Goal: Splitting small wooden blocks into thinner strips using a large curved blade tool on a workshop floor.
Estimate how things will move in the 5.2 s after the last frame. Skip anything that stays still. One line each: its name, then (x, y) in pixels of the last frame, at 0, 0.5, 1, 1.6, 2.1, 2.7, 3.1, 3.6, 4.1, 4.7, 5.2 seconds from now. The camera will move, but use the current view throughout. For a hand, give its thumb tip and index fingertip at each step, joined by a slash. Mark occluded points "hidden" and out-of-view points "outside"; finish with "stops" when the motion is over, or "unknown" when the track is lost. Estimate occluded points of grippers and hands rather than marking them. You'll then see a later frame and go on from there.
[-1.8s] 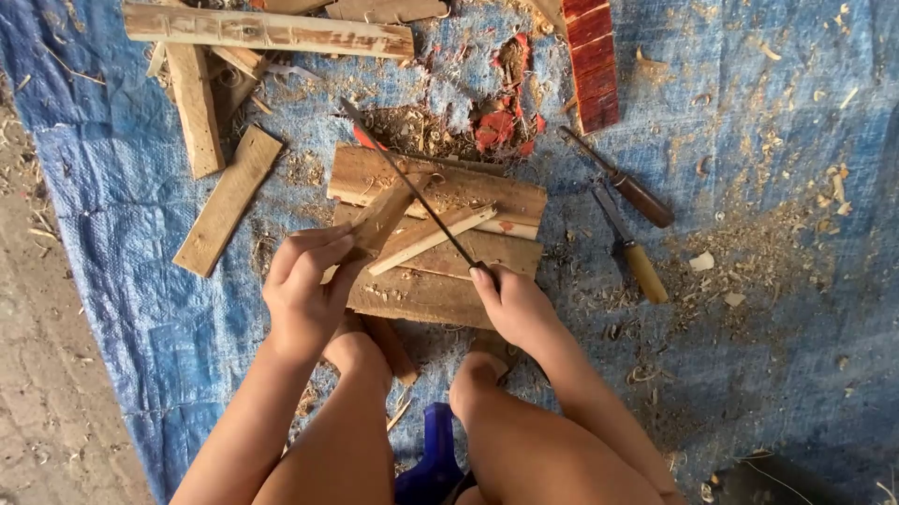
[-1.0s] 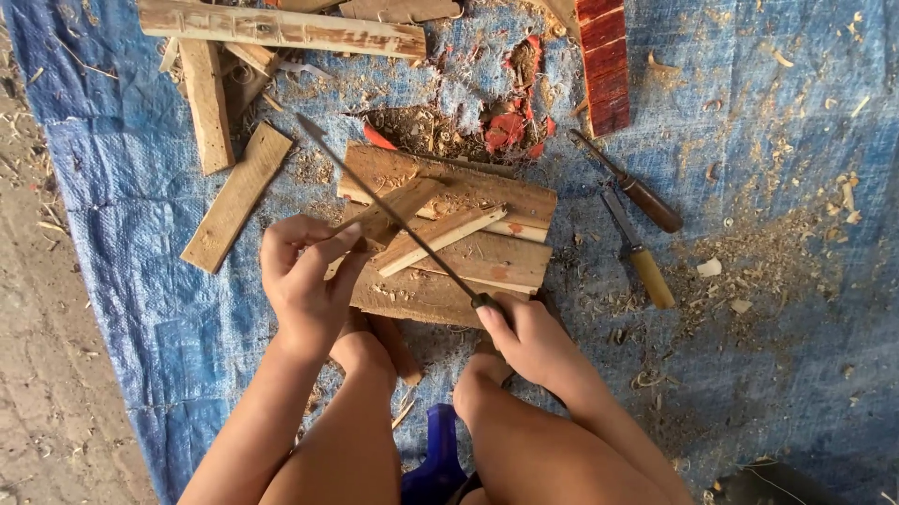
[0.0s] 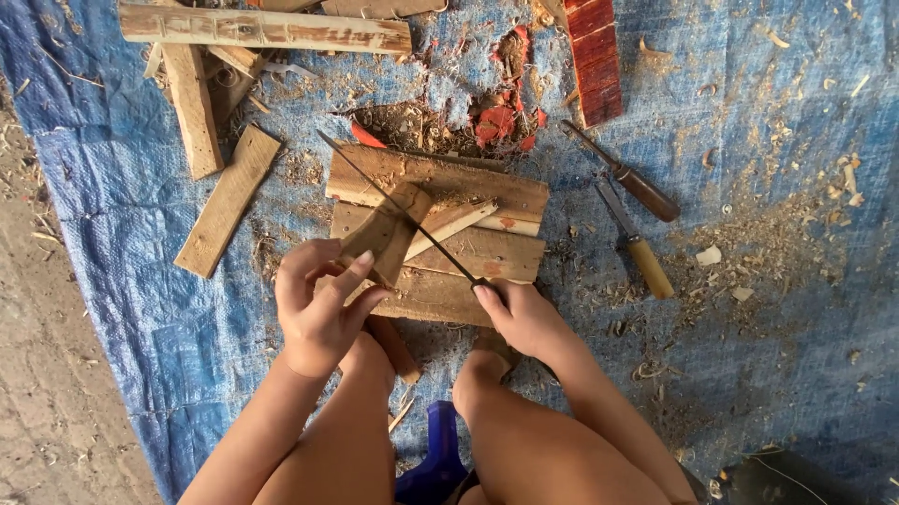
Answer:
long-handled curved blade: (458, 265) (465, 253) (464, 243) (456, 259) (476, 253) (469, 251) (466, 246) (466, 241) (467, 244) (468, 256) (477, 246)
left hand: (389, 283)/(369, 252) (391, 287)/(374, 260) (399, 288)/(377, 265) (368, 277)/(342, 262) (392, 293)/(376, 277) (388, 286)/(372, 270) (379, 281)/(362, 269) (383, 287)/(369, 276) (372, 277)/(354, 266) stops
right hand: (487, 286)/(493, 317) (483, 274)/(495, 303) (483, 265)/(489, 306) (476, 280)/(488, 300) (493, 273)/(505, 308) (491, 272)/(496, 299) (485, 269)/(492, 290) (485, 263)/(495, 284) (484, 263)/(492, 290) (484, 273)/(493, 300) (495, 268)/(504, 293)

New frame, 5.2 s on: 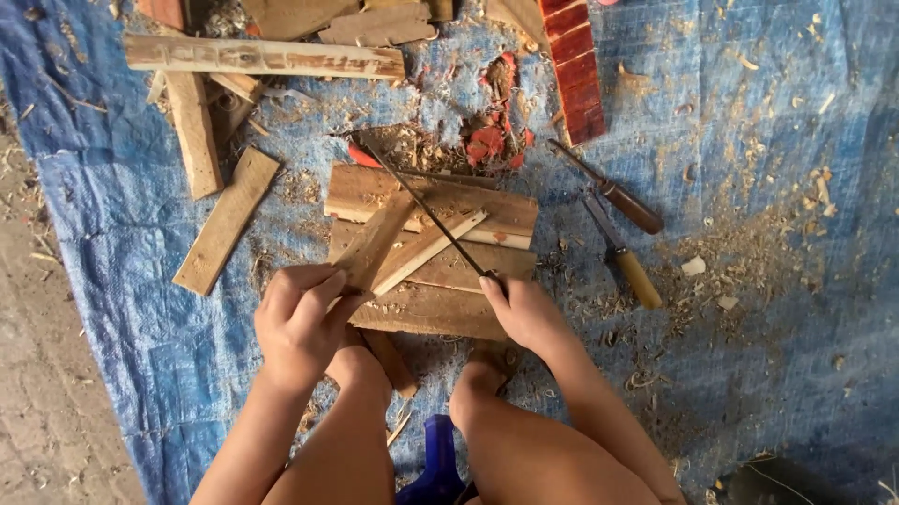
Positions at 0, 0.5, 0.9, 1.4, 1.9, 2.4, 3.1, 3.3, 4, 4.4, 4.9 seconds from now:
long-handled curved blade: (468, 258) (468, 273) (461, 280) (455, 287) (469, 273) (465, 286) (469, 272) (469, 271) (475, 264) (471, 269) (474, 273)
short flat wooden slat: (371, 243) (354, 259) (342, 263) (357, 260) (358, 257) (356, 277) (367, 259) (380, 251) stops
left hand: (363, 288)/(342, 276) (344, 288)/(318, 275) (332, 289)/(287, 256) (352, 295)/(317, 277) (344, 298)/(322, 283) (334, 313)/(337, 300) (348, 293)/(345, 275) (360, 277)/(364, 258) (361, 278)/(373, 259) (356, 282)/(366, 267) (358, 281)/(375, 266)
right hand: (486, 278)/(496, 304) (486, 291)/(497, 328) (481, 302)/(497, 339) (479, 306)/(493, 345) (488, 295)/(501, 319) (490, 301)/(502, 334) (486, 290)/(495, 322) (487, 294)/(496, 327) (499, 282)/(500, 312) (491, 288)/(496, 311) (488, 297)/(500, 315)

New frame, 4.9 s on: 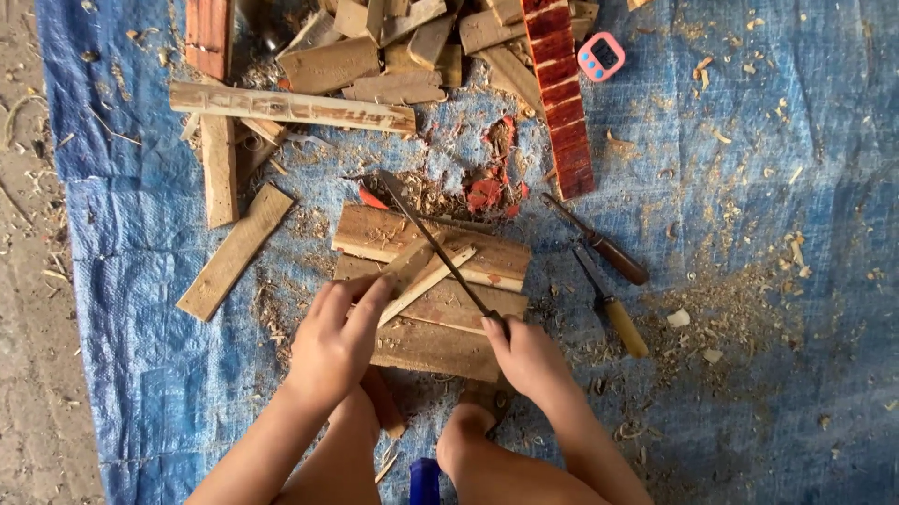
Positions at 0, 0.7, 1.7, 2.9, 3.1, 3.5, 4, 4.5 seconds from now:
left hand: (373, 293)/(391, 279) (389, 288)/(401, 276) (411, 313)/(390, 285) (415, 297)/(398, 286) (411, 293)/(401, 283) (410, 282)/(394, 272) (411, 279)/(389, 265) (413, 291)/(408, 283)
right hand: (489, 323)/(499, 343) (490, 314)/(497, 337) (483, 316)/(488, 349) (495, 310)/(505, 345) (480, 325)/(492, 361) (484, 326)/(496, 356) (486, 327)/(494, 352) (499, 311)/(506, 343)

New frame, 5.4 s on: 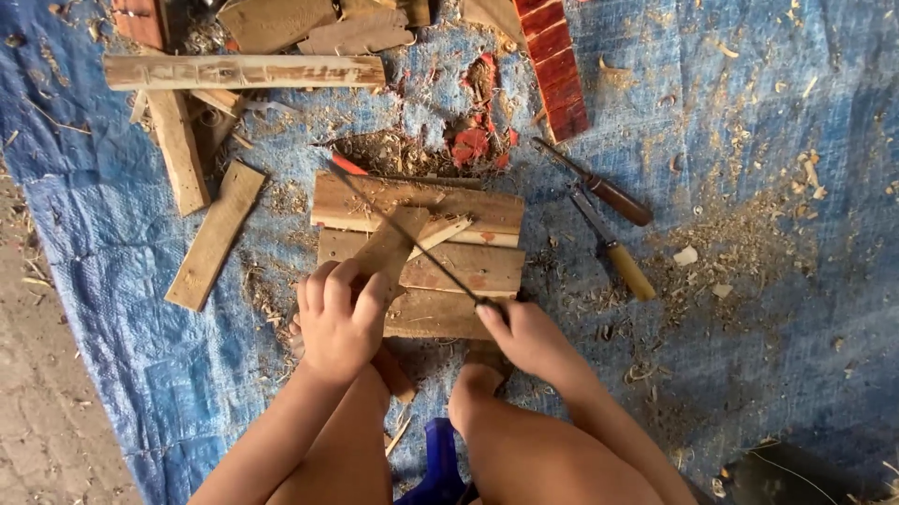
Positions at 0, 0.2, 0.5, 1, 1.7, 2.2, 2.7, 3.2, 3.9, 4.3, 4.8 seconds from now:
left hand: (383, 278)/(386, 273) (384, 278)/(386, 274) (395, 289)/(376, 283) (393, 296)/(374, 295) (399, 298)/(380, 294) (396, 296)/(380, 294) (389, 291)/(385, 292) (398, 292)/(382, 291) (397, 291)/(375, 286) stops
right hand: (483, 308)/(493, 336) (488, 297)/(498, 331) (479, 298)/(492, 331) (482, 301)/(492, 321) (476, 300)/(491, 320) (477, 293)/(492, 310) (467, 304)/(483, 324) (469, 301)/(483, 333) (468, 298)/(481, 337) (468, 295)/(476, 337) (474, 286)/(480, 325)

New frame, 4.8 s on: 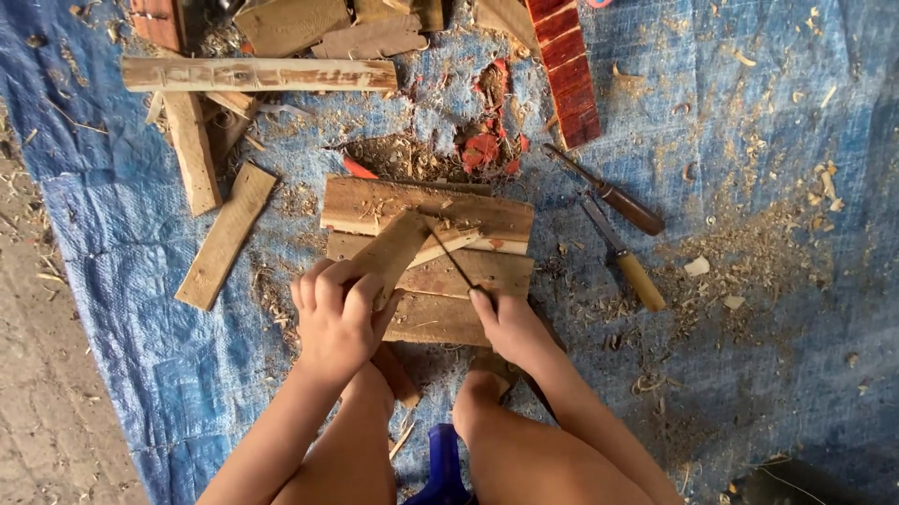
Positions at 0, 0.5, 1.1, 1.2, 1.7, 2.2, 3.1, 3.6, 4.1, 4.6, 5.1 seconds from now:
long-handled curved blade: (461, 271) (464, 269) (456, 268) (449, 280) (472, 266) (466, 275) (483, 266) (487, 273) (462, 267) stops
short flat wooden slat: (388, 254) (386, 253) (384, 252) (385, 253) (348, 232) (261, 220) (266, 236) stops
thin pale wooden strip: (433, 250) (433, 250) (433, 250) (433, 250) (433, 250) (433, 250) (399, 258) (396, 231) (368, 229) stops
left hand: (401, 285)/(378, 277) (395, 284)/(373, 274) (396, 282)/(374, 271) (397, 282)/(373, 271) (303, 269)/(285, 254) (235, 278)/(254, 274) (379, 261)/(364, 236) (373, 259)/(371, 252) (359, 249)/(345, 247) stops
right hand: (479, 286)/(484, 325) (475, 289)/(477, 333) (469, 291)/(469, 317) (468, 298)/(470, 331) (482, 288)/(484, 337) (481, 298)/(483, 338) (497, 290)/(486, 317) (507, 298)/(491, 326) (472, 292)/(474, 321) (472, 289)/(470, 315) (476, 284)/(480, 314)

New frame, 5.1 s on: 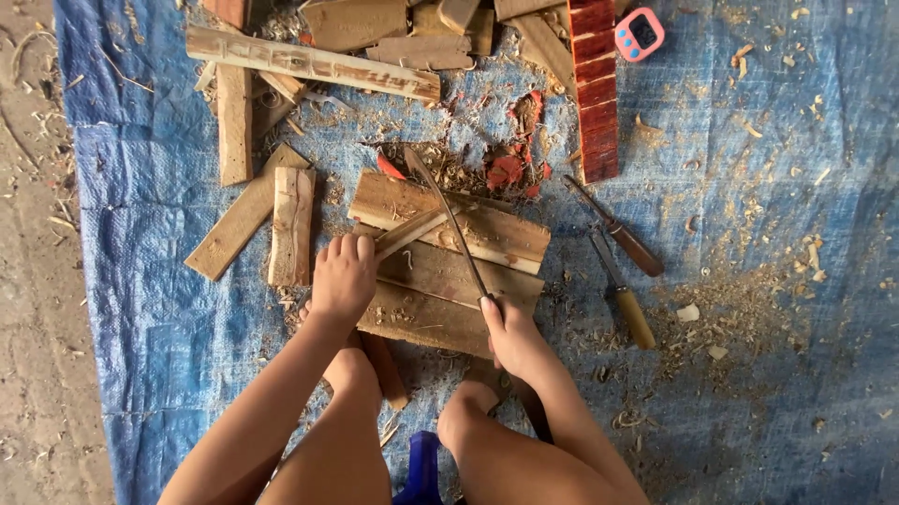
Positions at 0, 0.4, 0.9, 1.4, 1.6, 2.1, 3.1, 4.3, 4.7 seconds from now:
long-handled curved blade: (476, 276) (477, 274) (481, 274) (480, 272) (478, 272) (477, 273) (485, 274) (489, 264) (494, 253)
left hand: (380, 255)/(363, 252) (383, 252)/(368, 254) (388, 254)/(371, 254) (381, 255)/(373, 255) (380, 256)/(373, 255) (384, 258)/(375, 259) (400, 251)/(379, 254) (382, 255)/(360, 258) (382, 254)/(359, 261)
right hand: (488, 298)/(486, 329) (491, 297)/(480, 323) (494, 292)/(478, 329) (488, 293)/(495, 312) (488, 294)/(496, 310) (489, 292)/(484, 320) (493, 296)/(488, 322) (488, 284)/(502, 256) (515, 286)/(518, 255)

